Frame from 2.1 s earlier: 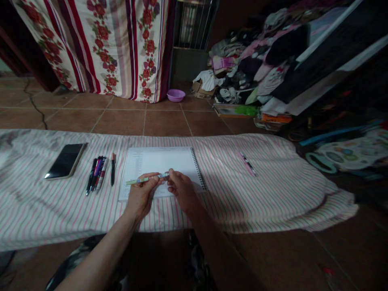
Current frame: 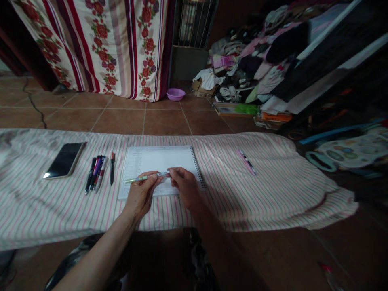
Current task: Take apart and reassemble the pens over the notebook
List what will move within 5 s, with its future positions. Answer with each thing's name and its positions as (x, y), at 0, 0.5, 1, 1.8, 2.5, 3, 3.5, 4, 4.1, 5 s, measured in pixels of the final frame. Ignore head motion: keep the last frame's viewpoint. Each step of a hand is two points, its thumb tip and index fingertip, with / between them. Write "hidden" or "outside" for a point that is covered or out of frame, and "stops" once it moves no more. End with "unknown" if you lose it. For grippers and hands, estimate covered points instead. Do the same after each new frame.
light green patterned pen: (147, 177) (149, 176) (153, 177) (160, 175) (158, 175) (157, 176) stops
left hand: (158, 176)/(155, 173) (158, 176)/(158, 172) (162, 180)/(162, 170) (165, 182)/(167, 170) (165, 177)/(169, 172) (164, 178)/(167, 173) stops
right hand: (170, 170)/(169, 172) (170, 170)/(168, 172) (170, 171)/(170, 169) (173, 169)/(173, 167) (176, 166)/(173, 167) (175, 167)/(173, 168) (178, 166)/(174, 166) stops

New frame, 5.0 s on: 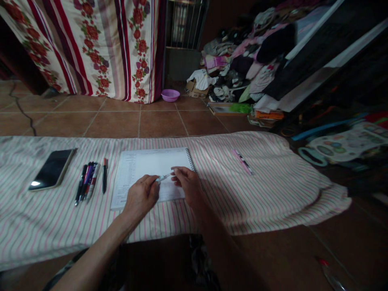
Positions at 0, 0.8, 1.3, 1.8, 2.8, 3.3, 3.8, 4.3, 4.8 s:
small pen tip cone: (173, 172) (182, 171) (183, 170) (181, 172) (183, 173) (183, 170) (186, 165) stops
right hand: (174, 168)/(172, 169) (183, 172)/(180, 169) (185, 172)/(180, 169) (185, 174)/(178, 172) (181, 176)/(178, 169) (183, 171)/(181, 169) (185, 166)/(184, 163) stops

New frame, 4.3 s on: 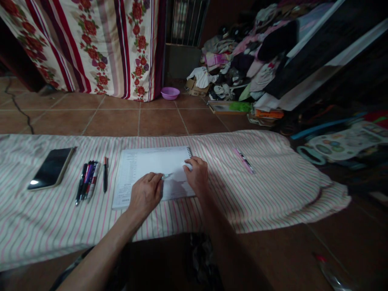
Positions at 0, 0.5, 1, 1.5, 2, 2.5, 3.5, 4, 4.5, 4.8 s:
light green patterned pen: (152, 181) (151, 180) (150, 180) (151, 180) (150, 181) (149, 181) (144, 184) (142, 184) (140, 185) (138, 185)
left hand: (162, 181)/(164, 177) (162, 181)/(163, 177) (160, 180)/(162, 176) (161, 181)/(163, 177) (160, 181)/(161, 177) (158, 182)/(162, 173) (156, 183)/(160, 178) (158, 181)/(159, 181) (156, 181)/(157, 182) (155, 181)/(155, 181)
right hand: (185, 166)/(185, 161) (184, 166)/(185, 160) (175, 168)/(173, 169) (172, 172)/(171, 175) (173, 172)/(172, 173) (173, 171)/(172, 173) (170, 174)/(168, 175) (169, 175)/(167, 176) (170, 173)/(168, 175) (173, 172)/(171, 174)

